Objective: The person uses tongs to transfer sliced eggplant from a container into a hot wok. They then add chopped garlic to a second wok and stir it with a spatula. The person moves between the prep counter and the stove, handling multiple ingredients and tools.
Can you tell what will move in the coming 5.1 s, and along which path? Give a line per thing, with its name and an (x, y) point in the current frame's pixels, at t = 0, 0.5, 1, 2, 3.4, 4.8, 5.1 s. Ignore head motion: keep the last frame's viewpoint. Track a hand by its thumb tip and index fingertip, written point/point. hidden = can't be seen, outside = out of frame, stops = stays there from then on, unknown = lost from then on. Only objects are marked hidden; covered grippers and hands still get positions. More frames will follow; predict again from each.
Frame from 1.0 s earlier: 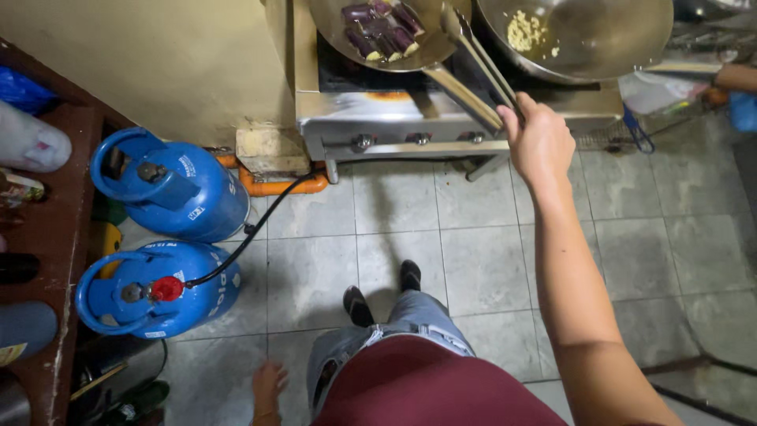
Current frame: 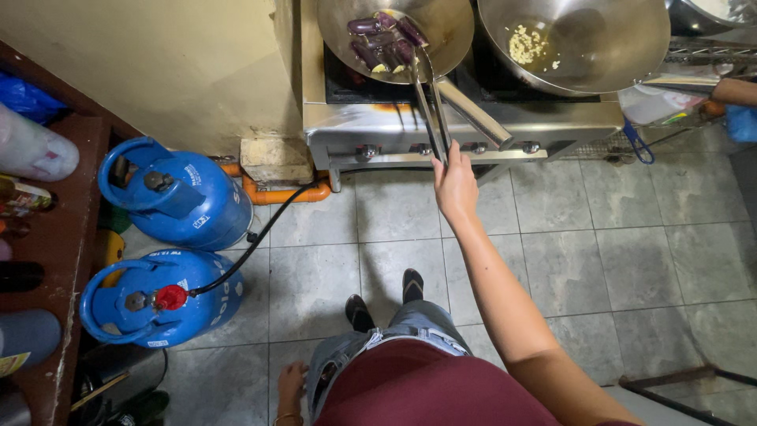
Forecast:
metal tongs: (432, 104) (431, 108) (431, 107) (425, 131) (447, 69) (412, 59) (405, 58)
left hand: (302, 353)/(302, 356) (302, 365)/(305, 368) (299, 362)/(299, 365) (345, 261)/(351, 256) (398, 258)/(407, 256) (366, 259)/(375, 256) (361, 260)/(370, 256)
right hand: (435, 161)/(453, 141) (435, 163)/(453, 142) (434, 162)/(453, 142) (430, 178)/(419, 184) (473, 101)/(491, 85) (430, 73)/(460, 68) (428, 83)/(439, 63)

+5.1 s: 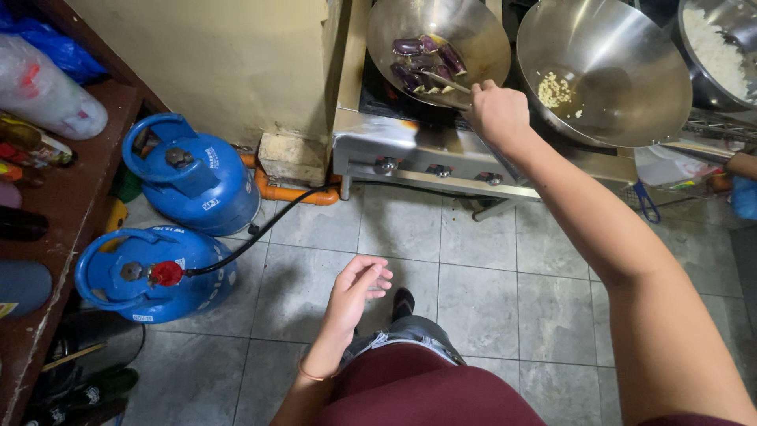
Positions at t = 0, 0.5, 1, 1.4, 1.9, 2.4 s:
metal tongs: (452, 84) (490, 86) outside outside outside outside
left hand: (377, 267)/(385, 266) (411, 270)/(419, 270) (609, 385)/(600, 390) outside outside outside
right hand: (468, 111)/(482, 95) (508, 111)/(515, 123) (718, 375)/(688, 336) outside outside outside

